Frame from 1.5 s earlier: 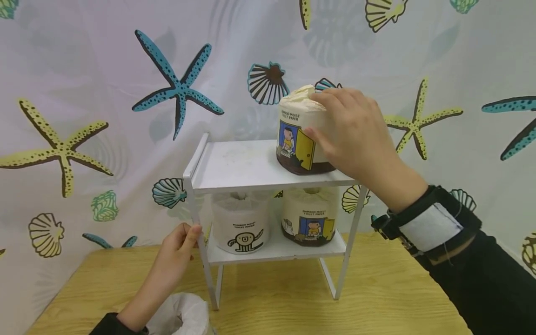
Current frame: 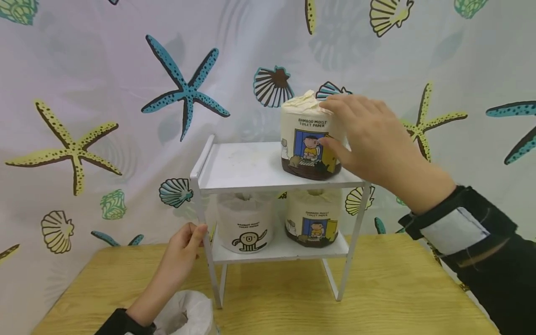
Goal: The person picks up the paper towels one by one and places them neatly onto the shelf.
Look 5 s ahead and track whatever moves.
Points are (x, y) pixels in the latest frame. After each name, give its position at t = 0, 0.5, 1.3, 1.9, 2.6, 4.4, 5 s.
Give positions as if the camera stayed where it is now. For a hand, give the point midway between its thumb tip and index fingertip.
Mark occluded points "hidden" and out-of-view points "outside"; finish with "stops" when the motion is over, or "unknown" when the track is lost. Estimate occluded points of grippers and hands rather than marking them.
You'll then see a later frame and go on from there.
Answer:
left hand: (209, 228) (209, 229) (209, 229) (209, 228) (186, 257) (213, 313) (212, 313)
right hand: (320, 127) (322, 130) (331, 146) (350, 190) (365, 237) (337, 270) (337, 270)

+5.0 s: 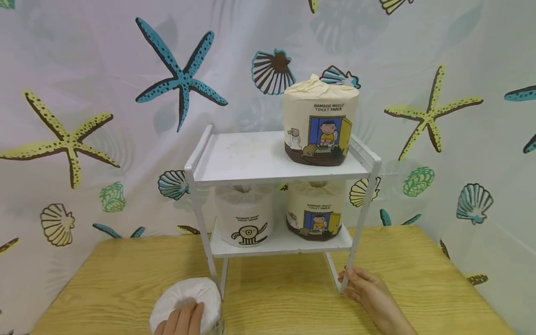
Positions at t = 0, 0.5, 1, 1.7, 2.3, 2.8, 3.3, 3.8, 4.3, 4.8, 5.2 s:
white toilet paper roll with black cartoon wrapper: (188, 310) (190, 307) (196, 289) (209, 252) (222, 151) (239, 128) (244, 134) (248, 135) (249, 135) (248, 135) (245, 130)

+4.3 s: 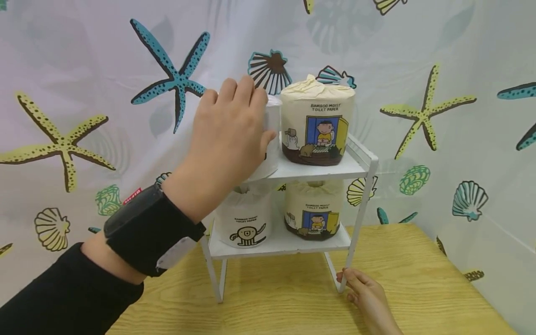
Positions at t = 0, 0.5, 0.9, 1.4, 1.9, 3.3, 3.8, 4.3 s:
left hand: (268, 117) (262, 120) (246, 118) (259, 115) (261, 120) (240, 115) (258, 118) (244, 121)

